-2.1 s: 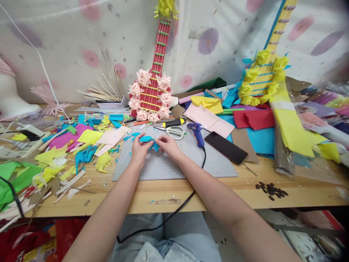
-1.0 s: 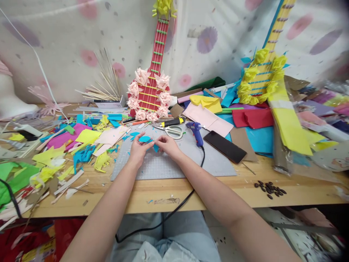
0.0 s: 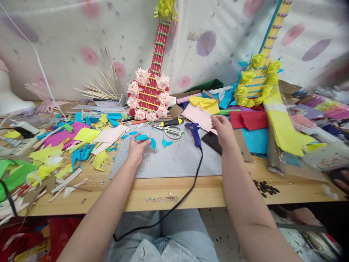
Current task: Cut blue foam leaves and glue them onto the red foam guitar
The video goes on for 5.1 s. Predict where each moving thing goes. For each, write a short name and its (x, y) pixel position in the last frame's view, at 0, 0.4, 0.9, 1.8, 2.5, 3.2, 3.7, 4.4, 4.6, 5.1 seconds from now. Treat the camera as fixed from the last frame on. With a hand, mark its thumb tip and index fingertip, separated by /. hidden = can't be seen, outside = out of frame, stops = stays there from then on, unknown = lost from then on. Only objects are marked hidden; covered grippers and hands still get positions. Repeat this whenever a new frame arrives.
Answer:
blue hot glue gun: (194, 132) (194, 132) (194, 132) (191, 124) (172, 137) (171, 136) (172, 136) (189, 128) (191, 128) (195, 128)
right hand: (212, 115)/(212, 119) (215, 121)/(208, 125) (215, 138)/(212, 136) (184, 129)/(184, 129) (168, 142)/(169, 141) (168, 142)/(168, 140) (168, 143)/(168, 140) (184, 131)/(187, 133) (185, 131)/(190, 132) (190, 131)/(196, 129)

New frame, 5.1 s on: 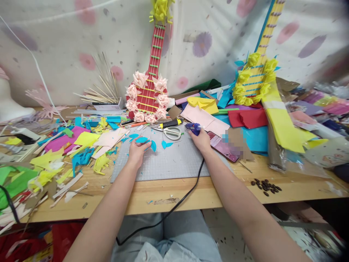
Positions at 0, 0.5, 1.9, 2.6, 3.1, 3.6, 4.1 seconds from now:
right hand: (189, 131)/(195, 130) (176, 129)/(179, 123) (154, 144)/(159, 135) (154, 145)/(159, 135) (154, 144)/(159, 135) (154, 145)/(159, 135) (156, 138)/(161, 134)

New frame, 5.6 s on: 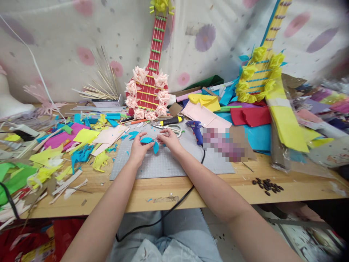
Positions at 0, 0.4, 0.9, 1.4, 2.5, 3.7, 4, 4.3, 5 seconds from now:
blue foam leaf sprig: (151, 142) (151, 142) (151, 142) (151, 142) (150, 141) (150, 141) (150, 141) (151, 140) (163, 134)
left hand: (156, 142)/(147, 133) (156, 142)/(147, 133) (156, 142)/(147, 133) (157, 142)/(146, 132) (155, 140)/(147, 132) (155, 139)/(147, 133) (155, 140)/(147, 133) (151, 137)/(145, 132) (116, 137)/(111, 135)
right hand: (158, 135)/(161, 133) (157, 135)/(161, 132) (156, 135)/(160, 135) (156, 135)/(160, 135) (156, 135)/(160, 134) (153, 137)/(158, 135) (153, 138)/(159, 134) (155, 135)/(163, 131) (168, 129)/(179, 127)

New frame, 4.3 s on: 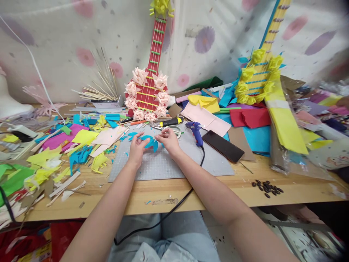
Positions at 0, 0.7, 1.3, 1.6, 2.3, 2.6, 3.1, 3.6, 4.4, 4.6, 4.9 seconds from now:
blue foam leaf sprig: (151, 141) (162, 135) (162, 136) (161, 136) (159, 137) (159, 137) (153, 140) (151, 139) (137, 132) stops
left hand: (150, 138)/(144, 133) (115, 138)/(110, 137) (119, 138)/(113, 136) (136, 139)/(128, 134) (138, 139)/(130, 134) (144, 140)/(138, 134) (156, 141)/(147, 135) (153, 139)/(144, 135) (137, 132)/(133, 130) unknown
right hand: (154, 137)/(162, 133) (168, 130)/(179, 128) (166, 131)/(178, 129) (166, 131)/(177, 130) (164, 132)/(175, 130) (163, 133)/(170, 131) (158, 136)/(165, 133) (163, 130)/(165, 132) (166, 134)/(167, 135) stops

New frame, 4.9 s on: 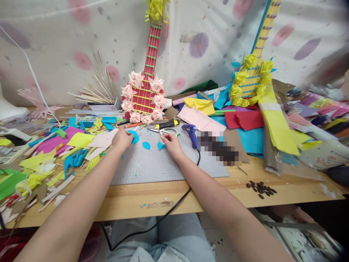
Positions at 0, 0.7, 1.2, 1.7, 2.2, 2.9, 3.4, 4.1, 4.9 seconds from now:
blue foam leaf: (146, 146) (146, 147) (148, 146) (152, 138) (152, 133) (149, 150) stops
blue foam leaf: (160, 146) (160, 146) (160, 146) (160, 146) (160, 146) (159, 145) (160, 138) (164, 138) (147, 144)
left hand: (133, 136)/(127, 129) (147, 149)/(149, 140) (148, 146)/(146, 139) (147, 144)/(143, 138) (146, 137)/(142, 134) (141, 139)/(136, 136) (145, 140)/(140, 137) (146, 139)/(139, 137) (148, 140)/(142, 137)
right hand: (161, 137)/(163, 139) (156, 149)/(156, 141) (154, 148)/(152, 144) (160, 138)/(159, 140) (163, 135)/(160, 135) (158, 148)/(158, 140) (163, 141)/(161, 138) (164, 137)/(163, 136) (149, 148)/(148, 146)

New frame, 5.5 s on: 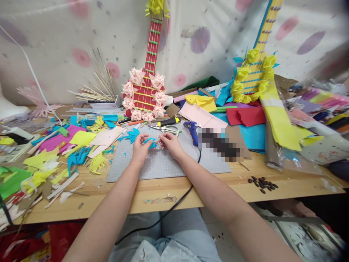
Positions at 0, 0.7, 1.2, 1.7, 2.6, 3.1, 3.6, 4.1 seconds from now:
right hand: (158, 135)/(161, 138) (159, 133)/(162, 137) (159, 133)/(162, 138) (161, 132)/(164, 136) (162, 130)/(164, 136) (213, 110)/(214, 113) (187, 132)/(193, 129) (183, 132)/(183, 135)

